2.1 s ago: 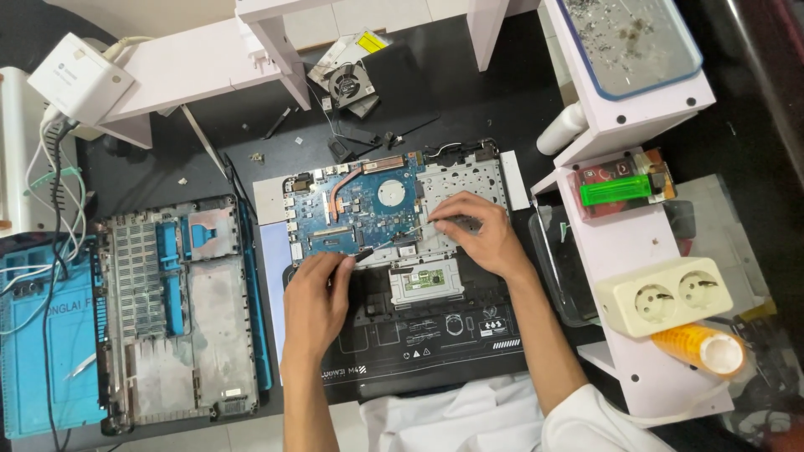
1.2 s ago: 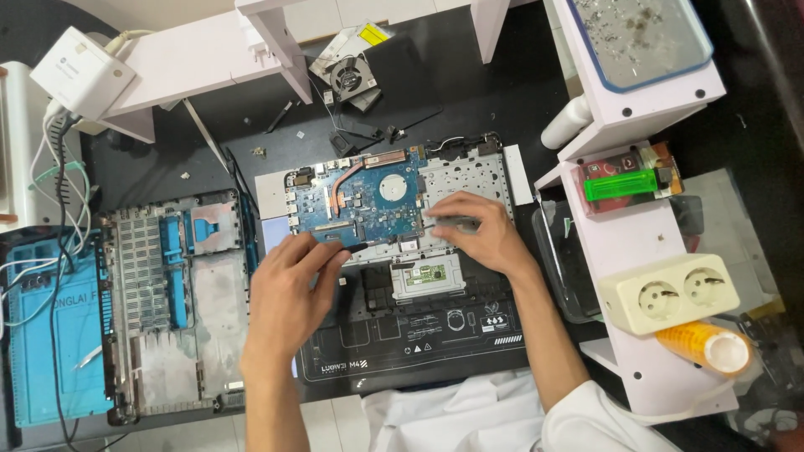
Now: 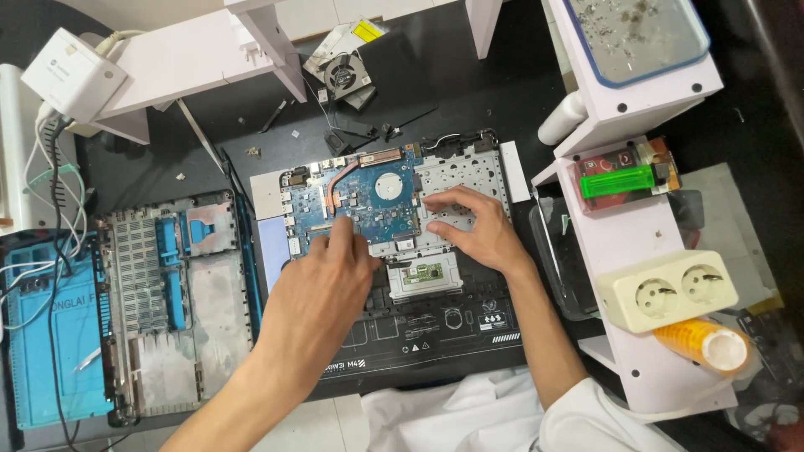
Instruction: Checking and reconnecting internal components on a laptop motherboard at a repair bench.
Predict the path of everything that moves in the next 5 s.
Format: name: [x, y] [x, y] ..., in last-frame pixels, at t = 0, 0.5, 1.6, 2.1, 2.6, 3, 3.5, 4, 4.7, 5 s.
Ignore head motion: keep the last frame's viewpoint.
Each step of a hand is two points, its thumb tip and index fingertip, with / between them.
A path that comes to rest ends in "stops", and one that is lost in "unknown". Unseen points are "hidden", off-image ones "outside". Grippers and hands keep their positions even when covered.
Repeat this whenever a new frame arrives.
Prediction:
black-handled screwdriver: [382, 260] [391, 266] [399, 269] [394, 267] [390, 266] [387, 264] [383, 268] [257, 236] [266, 235] [269, 234]
left hand: [342, 280]/[348, 256] [355, 282]/[360, 259] [360, 278]/[362, 262] [365, 278]/[363, 266] [362, 282]/[364, 268] [348, 291]/[353, 274] [346, 297]/[346, 286] [262, 252]/[260, 260] [298, 234]/[279, 220] [333, 222]/[310, 195]
right hand: [429, 228]/[429, 202] [430, 227]/[429, 203] [430, 225]/[428, 204] [430, 225]/[428, 204] [429, 224]/[428, 203] [431, 223]/[428, 203] [430, 222]/[426, 203] [426, 223]/[423, 202] [413, 208]/[413, 176] [410, 210]/[407, 177]

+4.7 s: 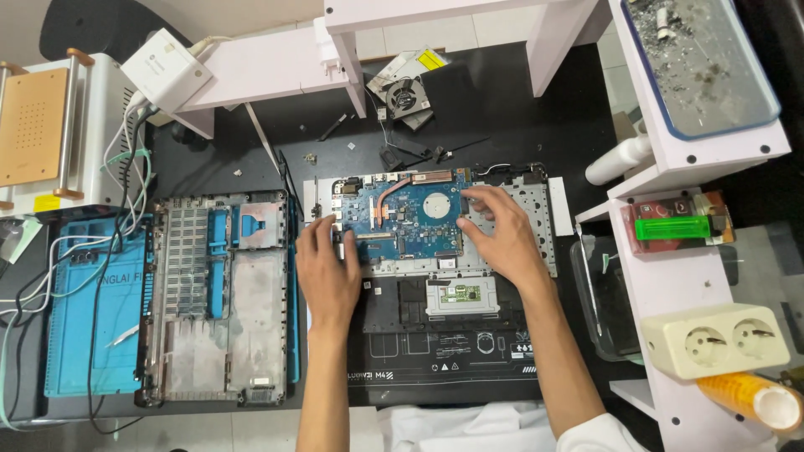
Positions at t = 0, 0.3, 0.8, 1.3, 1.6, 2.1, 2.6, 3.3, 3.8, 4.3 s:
small silver metal bracket: [382, 113] [382, 113] [382, 113] [382, 113] [382, 113] [388, 118] [390, 123] [423, 135] [455, 146] [471, 180]
left hand: [346, 235]/[330, 220] [381, 228]/[362, 200] [381, 228]/[362, 202] [376, 193]/[367, 175] [374, 154]/[372, 136] [378, 147]/[378, 115] [382, 145]/[379, 118] [375, 133]/[375, 128] [414, 164]/[418, 158] [442, 185]/[445, 177]
right hand: [459, 224]/[463, 193] [454, 225]/[455, 193] [455, 224]/[453, 197] [429, 177]/[430, 150] [402, 133]/[403, 119] [392, 127]/[387, 106] [393, 130]/[391, 114] [396, 118]/[400, 110] [461, 156]/[461, 149] [480, 187]/[476, 176]

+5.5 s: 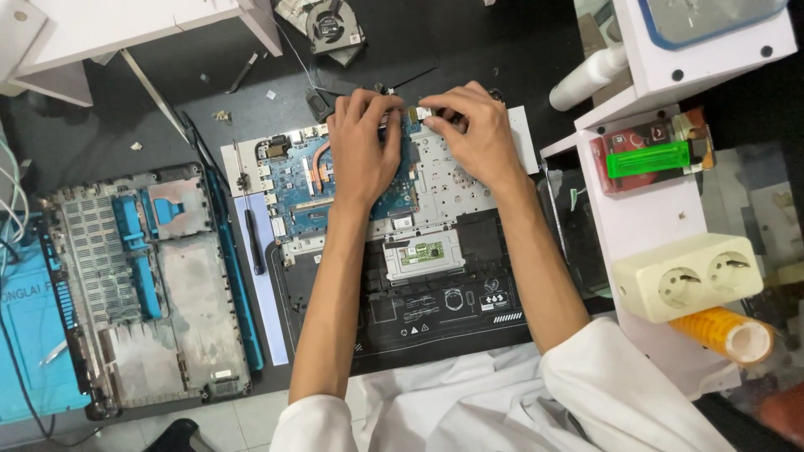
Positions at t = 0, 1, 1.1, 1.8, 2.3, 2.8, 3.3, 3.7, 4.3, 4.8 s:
right hand: [426, 122]/[422, 101] [425, 124]/[425, 106] [425, 124]/[424, 106] [425, 123]/[423, 98] [428, 122]/[422, 102] [427, 119]/[424, 96] [427, 121]/[423, 98] [426, 119]/[422, 99] [441, 114]/[436, 81] [439, 113]/[437, 79]

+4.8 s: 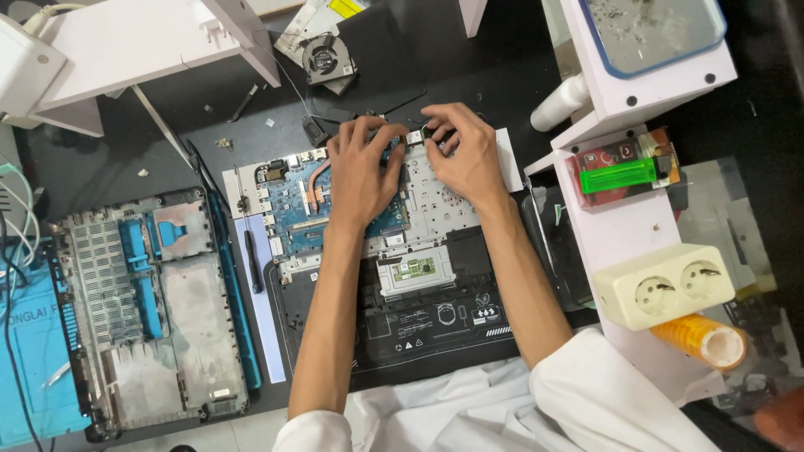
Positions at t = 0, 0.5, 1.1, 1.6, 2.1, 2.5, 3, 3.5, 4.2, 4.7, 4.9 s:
left hand: [401, 148]/[403, 133] [402, 149]/[404, 135] [401, 150]/[403, 135] [401, 150]/[397, 129] [401, 151]/[396, 130] [401, 150]/[396, 132] [400, 151]/[397, 132] [399, 152]/[400, 135] [389, 156]/[405, 140] [386, 162]/[400, 142] [323, 178]/[316, 168]

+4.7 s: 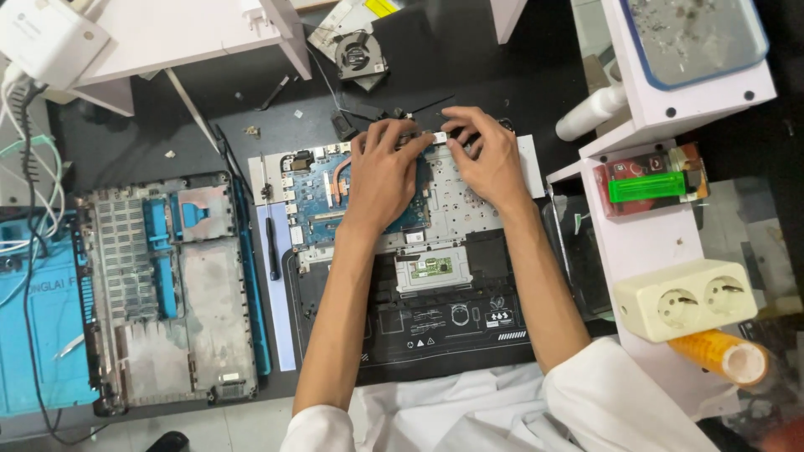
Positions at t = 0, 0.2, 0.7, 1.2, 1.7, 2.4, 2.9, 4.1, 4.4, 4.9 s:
black-handled screwdriver: [269, 223] [269, 223] [264, 219] [366, 196] [366, 188] [339, 123] [343, 120] [357, 118] [355, 115] [352, 114]
left hand: [412, 157]/[428, 137] [348, 168]/[341, 159] [270, 228]/[261, 231] [357, 207]/[350, 196] [360, 195]/[353, 181] [347, 136]/[335, 117] [351, 130]/[335, 112] [360, 126]/[348, 112] stops
right hand: [449, 143]/[446, 110] [450, 145]/[446, 115] [449, 150]/[447, 123] [427, 183]/[425, 140] [424, 192]/[421, 169] [416, 138]/[423, 105] [411, 137]/[425, 106] [422, 121]/[422, 104] [421, 115]/[422, 108] [414, 118]/[421, 107]

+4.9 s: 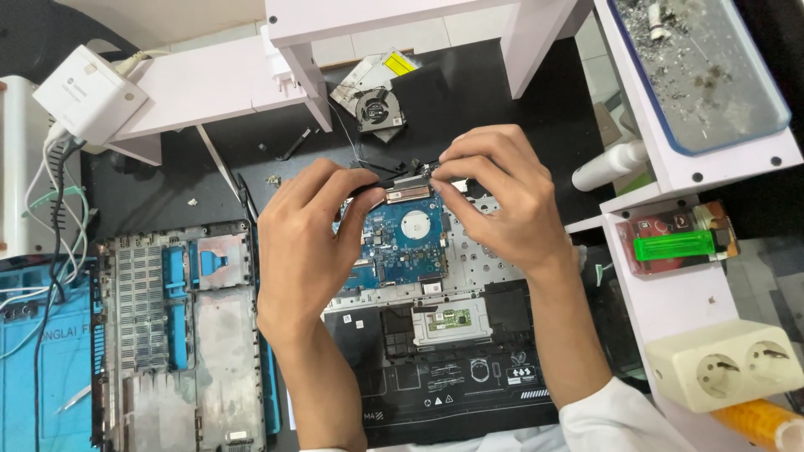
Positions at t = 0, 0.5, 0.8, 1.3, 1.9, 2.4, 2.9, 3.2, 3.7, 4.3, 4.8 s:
left hand: [382, 190]/[369, 179] [385, 188]/[372, 177] [386, 190]/[371, 180] [389, 188]/[375, 180] [387, 190]/[374, 179] [384, 190]/[374, 178] [387, 191]/[376, 181] [388, 190]/[377, 180] [364, 191]/[357, 173] [356, 191]/[351, 170] [354, 190]/[347, 172]
right hand: [435, 185]/[442, 176] [440, 183]/[447, 166] [440, 181]/[446, 167] [442, 177]/[450, 166] [443, 181]/[454, 160] [448, 183]/[451, 159] [451, 181]/[454, 166] [453, 177]/[453, 166] [480, 150]/[486, 145] [484, 156]/[489, 148] [479, 151]/[485, 143]

